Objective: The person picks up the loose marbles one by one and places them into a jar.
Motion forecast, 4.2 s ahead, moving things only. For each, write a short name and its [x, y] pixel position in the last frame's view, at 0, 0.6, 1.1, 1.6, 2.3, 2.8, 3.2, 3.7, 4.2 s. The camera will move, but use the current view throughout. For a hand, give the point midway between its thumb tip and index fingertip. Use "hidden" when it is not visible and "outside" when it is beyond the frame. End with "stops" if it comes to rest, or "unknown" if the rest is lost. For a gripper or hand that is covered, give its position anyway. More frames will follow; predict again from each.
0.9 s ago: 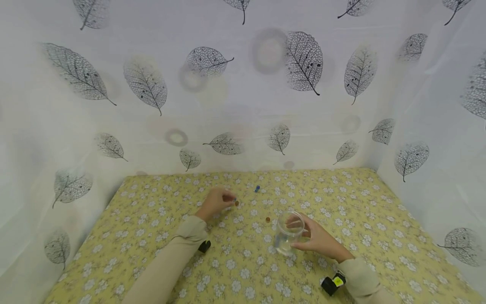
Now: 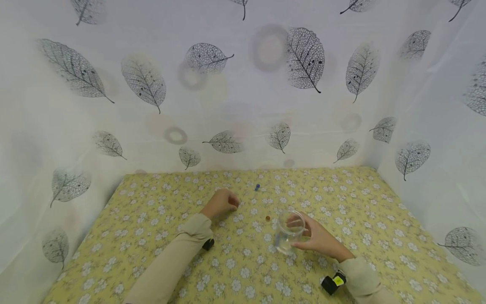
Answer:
small brown marble: [237, 204] [237, 204] [245, 202] [255, 203] [278, 213] [287, 216] hidden hidden hidden
left hand: [238, 208] [238, 206] [247, 203] [258, 205] [280, 215] [289, 217] [289, 216] [278, 212] [248, 198]

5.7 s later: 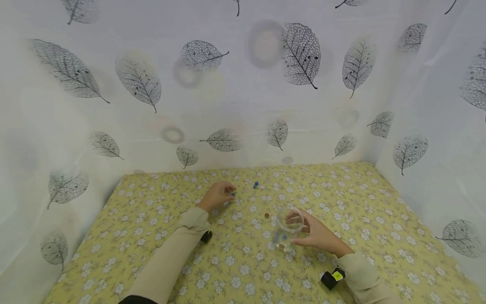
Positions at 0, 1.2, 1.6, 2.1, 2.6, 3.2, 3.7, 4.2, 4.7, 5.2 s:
small gray-blue marble: [233, 194] [234, 196] [233, 195] [243, 190] [252, 192] [267, 202] [278, 206] hidden hidden hidden
left hand: [235, 195] [235, 199] [236, 194] [244, 190] [252, 193] [270, 203] [282, 207] [285, 205] [275, 200] [269, 205]

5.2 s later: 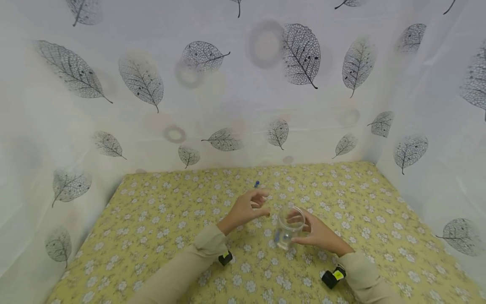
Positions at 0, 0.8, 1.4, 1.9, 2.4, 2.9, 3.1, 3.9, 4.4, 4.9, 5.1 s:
small orange-brown marble: [268, 215] [268, 215] [268, 215] [269, 214] [269, 214] [269, 206] [270, 202] [278, 205] [285, 209] [287, 213] hidden
left hand: [270, 204] [269, 214] [270, 218] [269, 216] [270, 217] [271, 208] [272, 203] [281, 205] [288, 210] stops

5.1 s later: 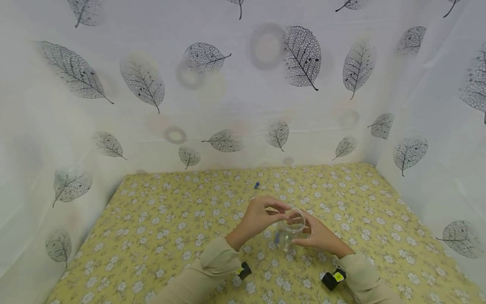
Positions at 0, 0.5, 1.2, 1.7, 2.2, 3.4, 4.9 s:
left hand: [290, 213] [285, 211] [262, 199] [252, 192] [251, 188] [256, 191] [257, 191]

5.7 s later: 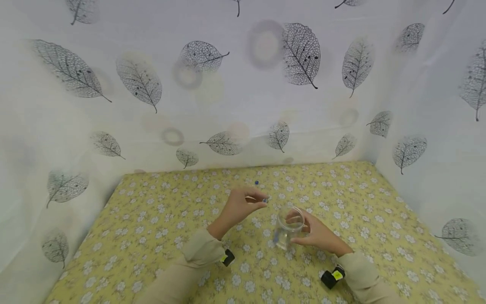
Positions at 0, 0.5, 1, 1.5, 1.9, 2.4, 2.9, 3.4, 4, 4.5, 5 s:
small light blue marble: [265, 200] [280, 209] hidden hidden hidden hidden hidden hidden hidden hidden hidden
small dark blue marble: [257, 182] [257, 182] [257, 182] [257, 182] [257, 182] [257, 182] [257, 182] [257, 184] [258, 185] [260, 186] [272, 200]
left hand: [268, 202] [284, 210] [286, 216] [268, 202] [260, 189] [257, 184] [260, 183] [259, 185] [259, 185] [261, 188] [274, 201]

